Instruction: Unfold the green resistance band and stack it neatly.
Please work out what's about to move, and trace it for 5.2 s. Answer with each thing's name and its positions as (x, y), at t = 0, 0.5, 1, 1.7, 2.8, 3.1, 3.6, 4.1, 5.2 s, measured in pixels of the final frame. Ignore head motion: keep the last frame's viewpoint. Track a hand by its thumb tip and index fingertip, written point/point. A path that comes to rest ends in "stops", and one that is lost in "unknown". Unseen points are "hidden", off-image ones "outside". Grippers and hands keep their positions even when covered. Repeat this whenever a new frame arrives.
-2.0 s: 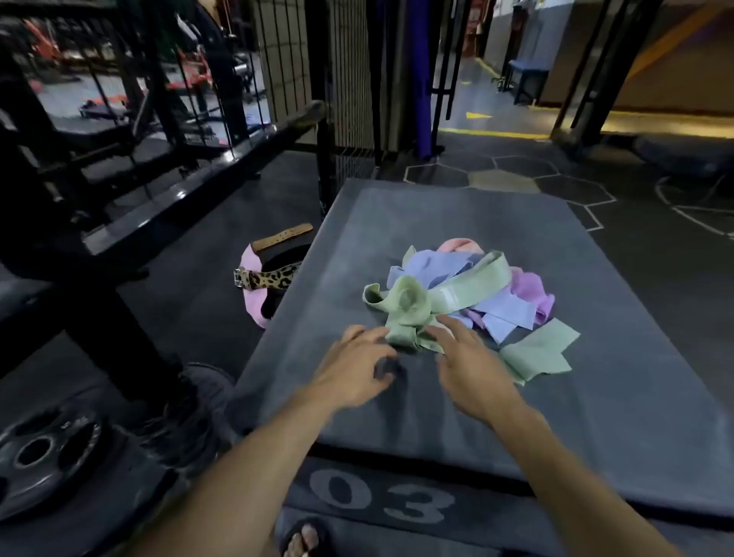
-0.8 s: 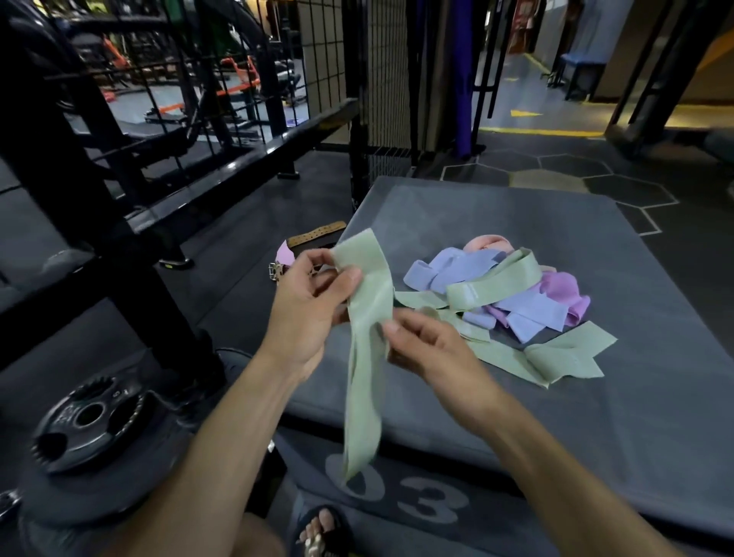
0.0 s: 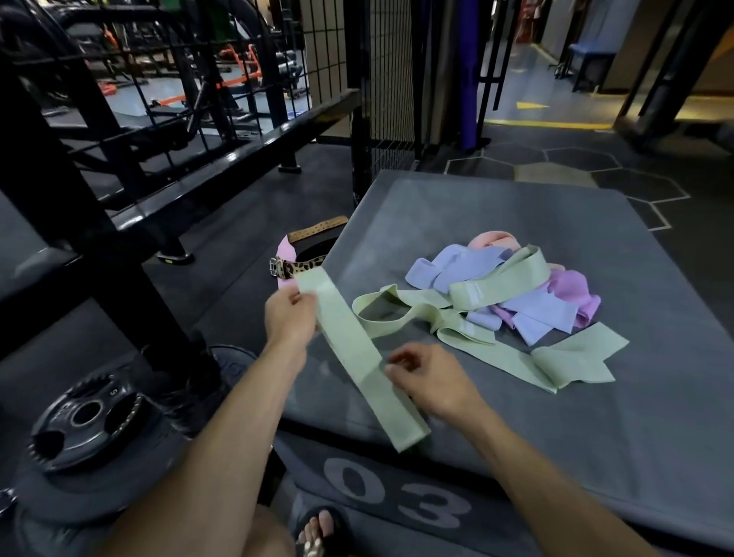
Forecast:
green resistance band: (360, 357) (334, 345) (348, 333) (367, 340) (346, 340) (345, 316) (319, 300) (328, 320) (327, 306)
green resistance band: (407, 309) (407, 309) (407, 309) (407, 309) (407, 309) (407, 309) (407, 309) (407, 309) (386, 314)
left hand: (311, 303)/(322, 298) (304, 284)/(314, 271) (339, 318)/(325, 321) (355, 332)/(363, 333) (255, 327)/(258, 317) (276, 381)/(279, 363) (284, 357)/(273, 346) (293, 359)/(288, 382) (358, 346)/(346, 354)
right hand: (387, 366)/(386, 364) (414, 331)/(414, 318) (412, 330)/(412, 316) (413, 364)/(395, 335) (435, 309)/(441, 309) (383, 238)/(386, 240) (355, 252)/(353, 248) (347, 253)/(344, 253) (406, 332)/(395, 324)

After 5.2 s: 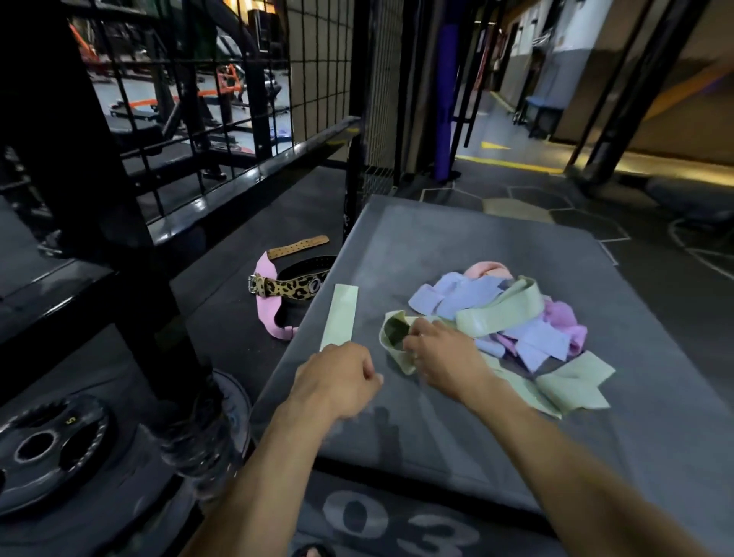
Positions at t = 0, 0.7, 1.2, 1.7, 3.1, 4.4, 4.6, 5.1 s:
green resistance band: (397, 339) (466, 355) (474, 369) (483, 379) (456, 376) (344, 323) (333, 332) (332, 340)
left hand: (382, 372)/(370, 381) (457, 332)/(468, 334) (475, 306)/(477, 324) (480, 346)/(482, 339) (434, 287)/(439, 283) (317, 374)/(312, 397) (314, 374)/(313, 390) (322, 378)/(311, 382)
right hand: (421, 357)/(408, 350) (517, 314)/(507, 315) (490, 350)/(486, 361) (497, 333)/(494, 350) (462, 306)/(459, 311) (375, 257)/(376, 259) (357, 269)/(354, 268) (352, 286)/(350, 283)

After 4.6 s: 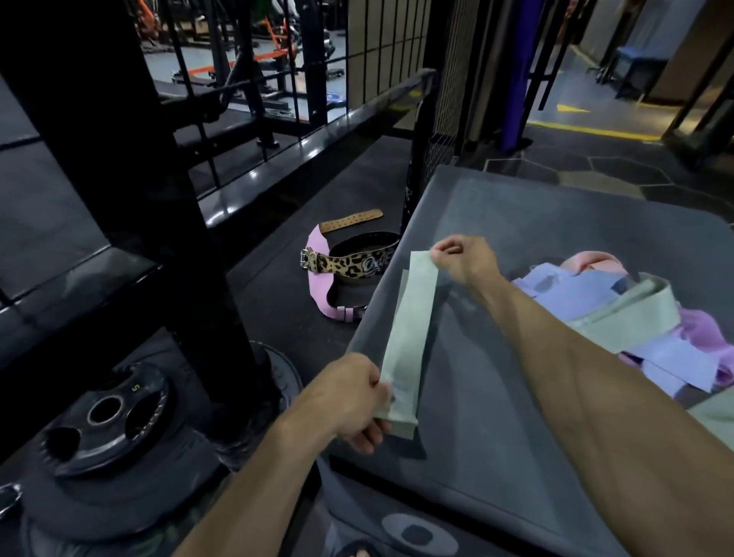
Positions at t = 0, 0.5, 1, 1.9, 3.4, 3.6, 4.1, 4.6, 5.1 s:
green resistance band: (409, 335) (407, 343) (406, 350) (410, 338) stops
left hand: (386, 384)/(385, 404) (396, 390)/(383, 396) (392, 400)/(370, 409) (429, 397)/(377, 361) (531, 395)/(492, 382) (530, 395)/(493, 380) (524, 388)/(491, 378) (558, 397)/(529, 392) (689, 402)/(673, 361)
right hand: (433, 255)/(431, 254) (424, 273)/(422, 271) (425, 275)/(422, 274) (428, 272)/(426, 273) (570, 352)/(586, 345) (572, 338)/(594, 331) (577, 331)/(588, 326) (652, 319)/(639, 327) (671, 354)/(664, 365)

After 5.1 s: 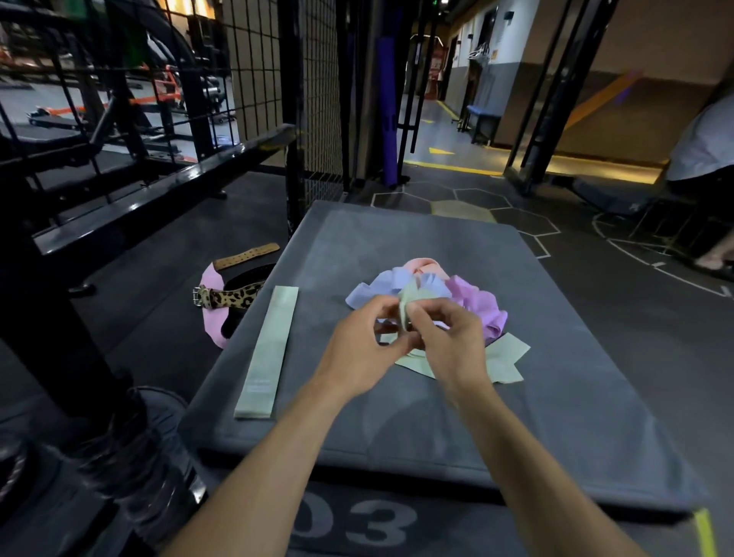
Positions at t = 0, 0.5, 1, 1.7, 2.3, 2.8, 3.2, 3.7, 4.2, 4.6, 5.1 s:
green resistance band: (411, 301) (398, 325) (401, 320) (298, 336) (300, 354) (279, 321) (258, 327) (260, 339) (260, 344) stops
left hand: (416, 335)/(410, 312) (371, 315)/(392, 311) (338, 277)/(363, 275) (204, 282)/(228, 272) (207, 364)/(219, 361) (224, 393)/(228, 393) (242, 390)/(238, 387) (254, 386)/(254, 388) (231, 397)/(248, 398) (243, 394)/(245, 395) (243, 402)/(238, 396)
right hand: (412, 309)/(406, 316) (404, 319)/(393, 296) (458, 296)/(461, 295) (362, 370)/(364, 372) (385, 327)/(395, 328) (344, 258)/(343, 255) (291, 271)/(287, 268) (284, 284)/(280, 285) stops

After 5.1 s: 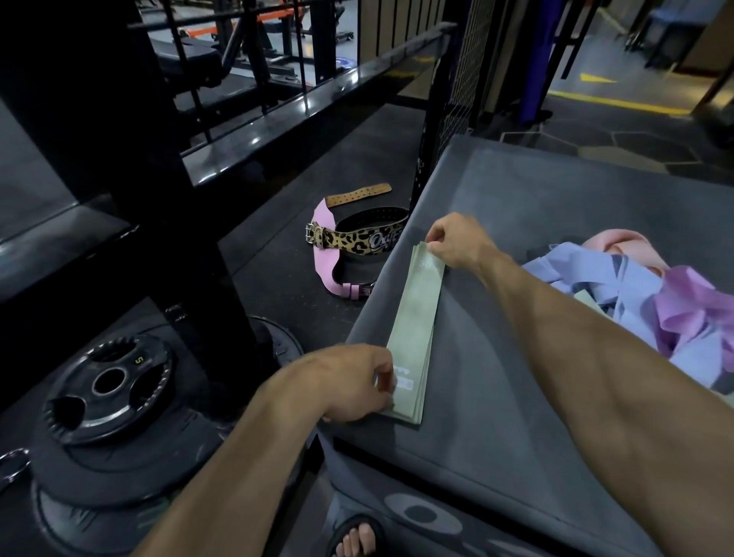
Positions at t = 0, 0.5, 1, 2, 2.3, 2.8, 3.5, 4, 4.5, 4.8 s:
left hand: (392, 397)/(387, 389) (380, 405)/(392, 396) (392, 422)/(392, 391) (389, 413)/(393, 395) (391, 424)/(392, 393) (390, 421)/(390, 385) (391, 389)/(363, 406) (423, 414)/(371, 416) (397, 421)/(372, 397) (405, 357)/(370, 370)
right hand: (437, 245)/(427, 248) (438, 244)/(428, 245) (438, 241)/(435, 245) (430, 242)/(425, 244) (428, 245)/(421, 245) (424, 240)/(423, 239) (432, 389)/(433, 402) (434, 386)/(429, 365) (428, 385)/(424, 362) (456, 350)/(450, 333)

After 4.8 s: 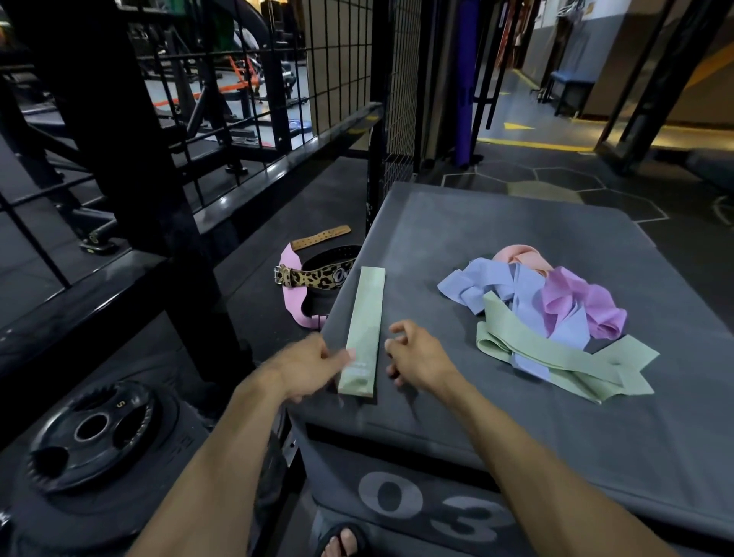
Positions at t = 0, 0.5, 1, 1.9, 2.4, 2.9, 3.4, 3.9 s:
green resistance band: (365, 328) (369, 321) (454, 324) stops
green resistance band: (546, 350) (546, 350) (546, 350) (545, 365) (477, 368) (480, 365) (495, 359) (528, 390)
left hand: (354, 350)/(329, 365) (349, 313)/(351, 330) (399, 313)/(402, 315) (503, 315)/(513, 273) (470, 369)/(461, 383) (427, 361)/(422, 364) (434, 332)/(417, 327) (483, 311)/(487, 322)
right hand: (393, 343)/(391, 333) (382, 329)/(376, 338) (512, 314)/(512, 299) (513, 287)/(510, 297) (515, 351)/(493, 327) (521, 376)/(506, 377) (518, 387)/(508, 385) (517, 357)/(505, 347)

